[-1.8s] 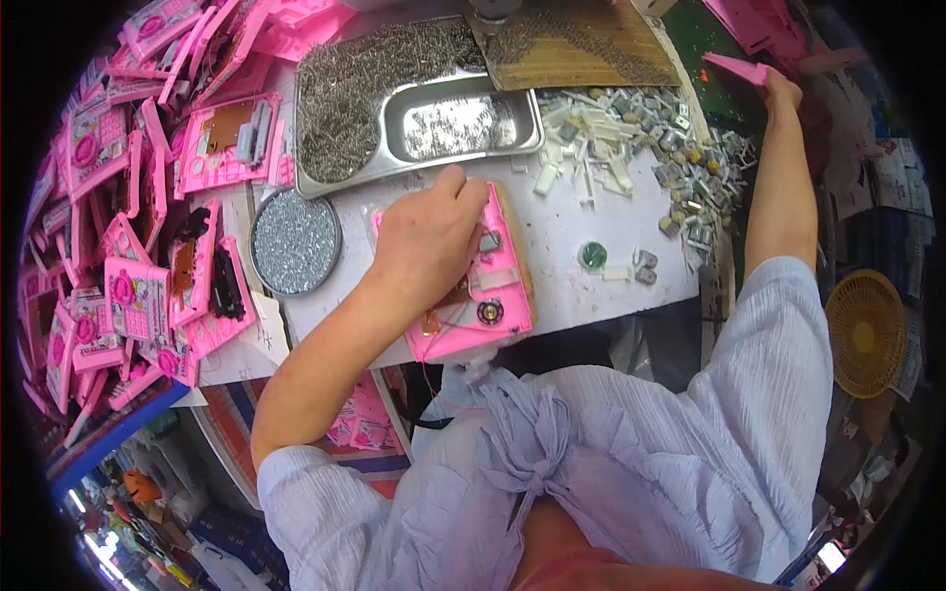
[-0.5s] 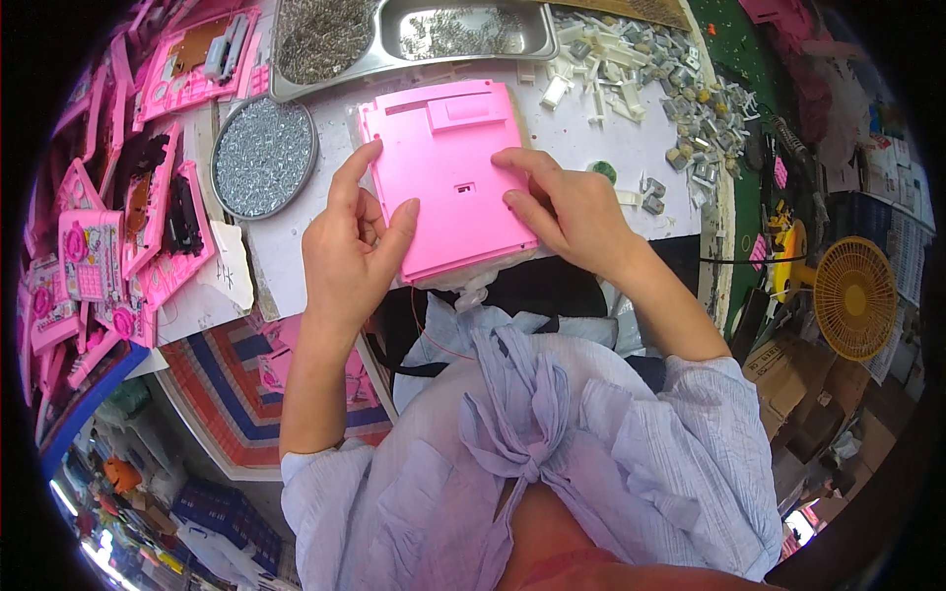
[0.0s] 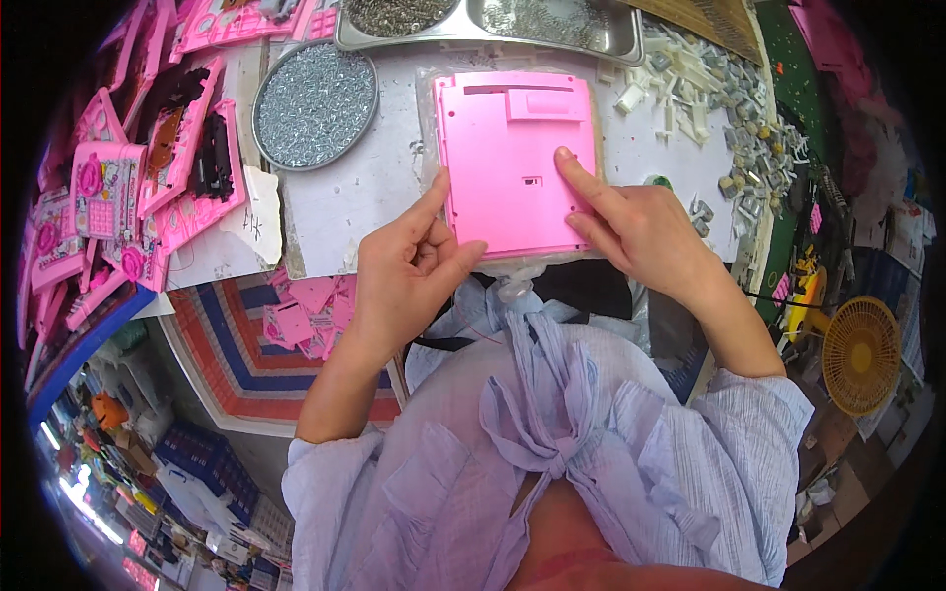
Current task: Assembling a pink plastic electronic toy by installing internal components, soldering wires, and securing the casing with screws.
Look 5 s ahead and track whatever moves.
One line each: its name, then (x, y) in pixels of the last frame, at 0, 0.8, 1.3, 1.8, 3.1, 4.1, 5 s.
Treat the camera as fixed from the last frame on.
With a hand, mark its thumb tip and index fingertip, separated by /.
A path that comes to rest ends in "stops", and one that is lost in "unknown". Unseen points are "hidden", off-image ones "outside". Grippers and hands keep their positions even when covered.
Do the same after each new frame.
left hand: (473, 249)/(445, 170) (317, 127)/(309, 126) (307, 114)/(294, 126) (367, 120)/(359, 131) (411, 166)/(394, 168) (554, 173)/(550, 148) (312, 131)/(296, 123)
right hand: (576, 220)/(557, 153) (591, 212)/(578, 166) (322, 80)/(333, 74) (363, 28)/(374, 24) (334, 75)/(335, 68) (611, 159)/(614, 144) (584, 218)/(586, 203)

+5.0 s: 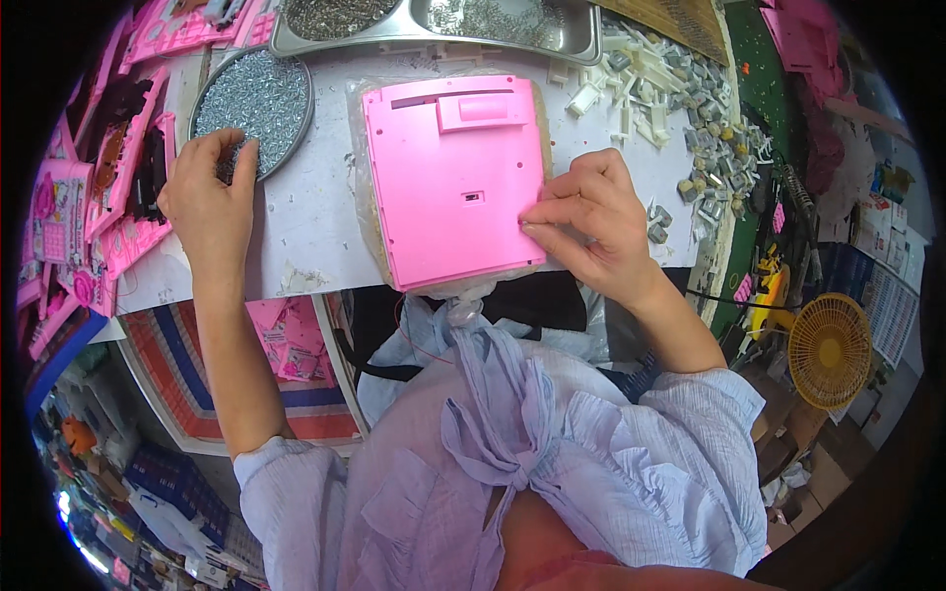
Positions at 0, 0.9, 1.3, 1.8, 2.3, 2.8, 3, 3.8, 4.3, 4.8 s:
gray electric screwdriver: hidden hidden hidden (707, 13) (766, 194) (717, 139) (727, 155) (737, 158) (784, 220) (792, 268)
small silver screw: hidden hidden hidden hidden hidden hidden hidden hidden (490, 246) (531, 252)
left hand: (250, 145)/(235, 137) (496, 384)/(502, 343) (477, 341)/(472, 328) (481, 311)/(492, 296) (479, 317)/(489, 291) (485, 313)/(491, 287) (483, 312)/(487, 289) (481, 313)/(487, 289) (486, 255)/(478, 247) (529, 267)/(520, 265)
right hand: (533, 229)/(534, 214) (503, 347)/(501, 328) (535, 328)/(524, 306) unknown

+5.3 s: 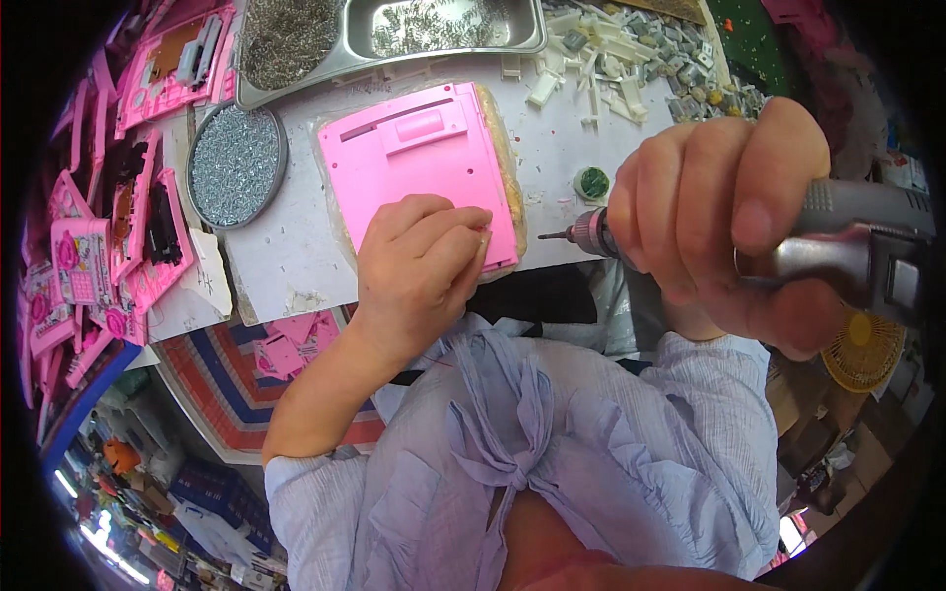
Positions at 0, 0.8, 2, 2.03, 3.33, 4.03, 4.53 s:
gray electric screwdriver: (769, 241) (698, 191) (737, 355) (737, 359) (681, 332) (652, 175) outside
left hand: (478, 241)/(474, 243) (470, 275)/(467, 266) (483, 282)/(487, 263) (485, 283)/(489, 265) (447, 239)/(435, 231) (447, 245)/(438, 239) (451, 245)/(434, 248)
right hand: (819, 397)/(769, 233) (577, 255)/(552, 174) (743, 510)/(692, 380) (741, 514)/(690, 386) (528, 365)/(561, 300) (452, 198)/(506, 167) (421, 44)/(453, 39)

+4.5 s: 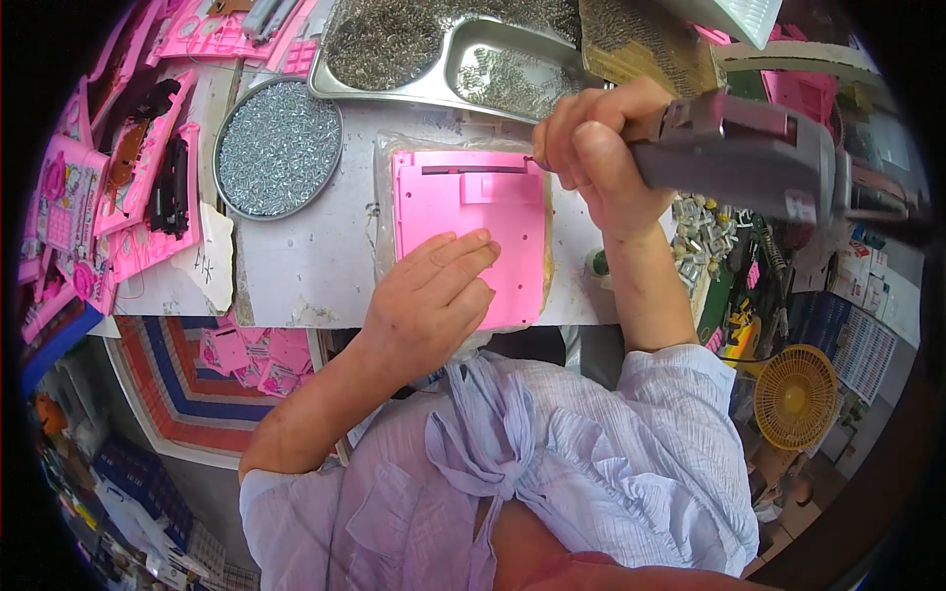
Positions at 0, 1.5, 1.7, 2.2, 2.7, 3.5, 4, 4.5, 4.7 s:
gray electric screwdriver: (717, 155) (545, 53) (584, 118) (575, 268) (522, 411) (482, 489) (510, 505) (568, 469) (777, 351)
left hand: (482, 295)/(470, 296) (296, 145)/(289, 143) (300, 139)/(291, 134) (403, 261)/(380, 250) (406, 295)/(390, 288) (402, 305)/(393, 301) (370, 324)/(373, 272) (371, 281)/(407, 244) (477, 273)/(497, 250)
right hand: (560, 133)/(583, 139) (377, 91)/(400, 96) (415, 132)/(453, 130) (538, 353)/(416, 191) (472, 468)/(404, 337) (410, 492)/(401, 375) (426, 480)/(436, 411) (464, 435)/(460, 390) (731, 330)/(707, 290)

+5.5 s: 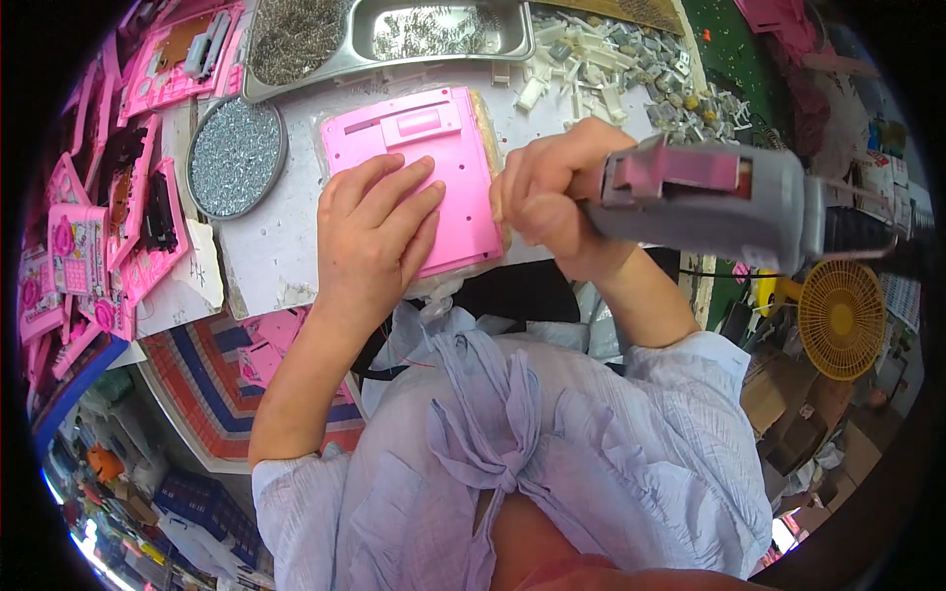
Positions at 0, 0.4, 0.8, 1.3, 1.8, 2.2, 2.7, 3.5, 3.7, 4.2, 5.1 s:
pink plastic back cover: (418, 177) (414, 183) (316, 384) hidden hidden hidden hidden hidden hidden hidden hidden
pink toy body with fitted components: hidden (413, 189) (317, 387) hidden hidden hidden hidden hidden hidden hidden hidden
gray electric screwdriver: (687, 199) (709, 148) (628, 82) outside stops
pink toy casing with brown circuit board: (130, 185) (130, 185) (130, 185) (134, 190) (294, 187) (415, 180) stops
left hand: (429, 213)/(436, 186) (414, 146)/(383, 102) (319, 394)/(324, 385) (151, 217)/(137, 221) (351, 317)/(324, 308) (421, 287)/(402, 226) (393, 287)/(373, 258) (415, 335)/(407, 318) (388, 294)/(374, 275) (388, 299)/(381, 284) (387, 293)/(379, 275)
right hand: (542, 208)/(566, 183) (807, 165)/(750, 106) (719, 66)/(655, 23) (622, 44)/outside (364, 154)/(308, 166) (462, 147)/(481, 169) (468, 156)/(496, 154) (401, 292)/(391, 270) (412, 301)/(401, 277) unknown

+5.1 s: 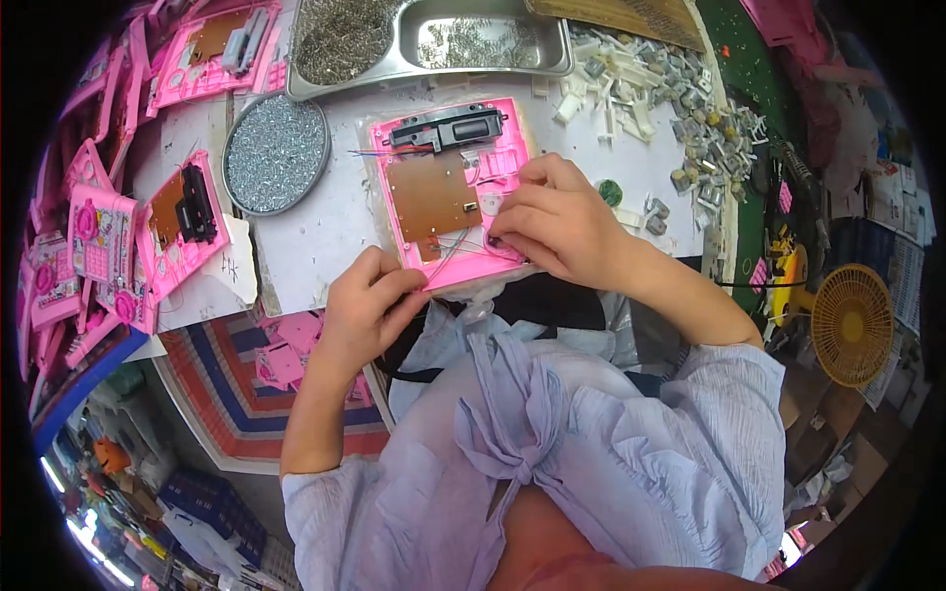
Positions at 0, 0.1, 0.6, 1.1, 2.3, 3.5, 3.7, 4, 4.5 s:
white plastic lever: hidden hidden hidden (639, 153) (535, 272) (553, 206) (522, 201) (509, 207) (491, 205)
small metal spring: hidden hidden hidden hidden (495, 272) (473, 176) (467, 185) (473, 185) hidden
left hand: (425, 297)/(419, 278) (426, 296)/(418, 278) (416, 307)/(414, 284) (473, 24)/(460, 19) (492, 276)/(486, 255) (464, 185)/(459, 178) (456, 187)/(451, 179) (464, 187)/(455, 180) (448, 185)/(442, 187)
right hand: (515, 238)/(504, 225) (512, 241)/(501, 225) (574, 137)/(555, 118) (617, 154)/(619, 136) (547, 276)/(538, 246) (571, 217)/(565, 186) (545, 215)/(537, 189) (532, 219)/(518, 194) (508, 222)/(503, 202)

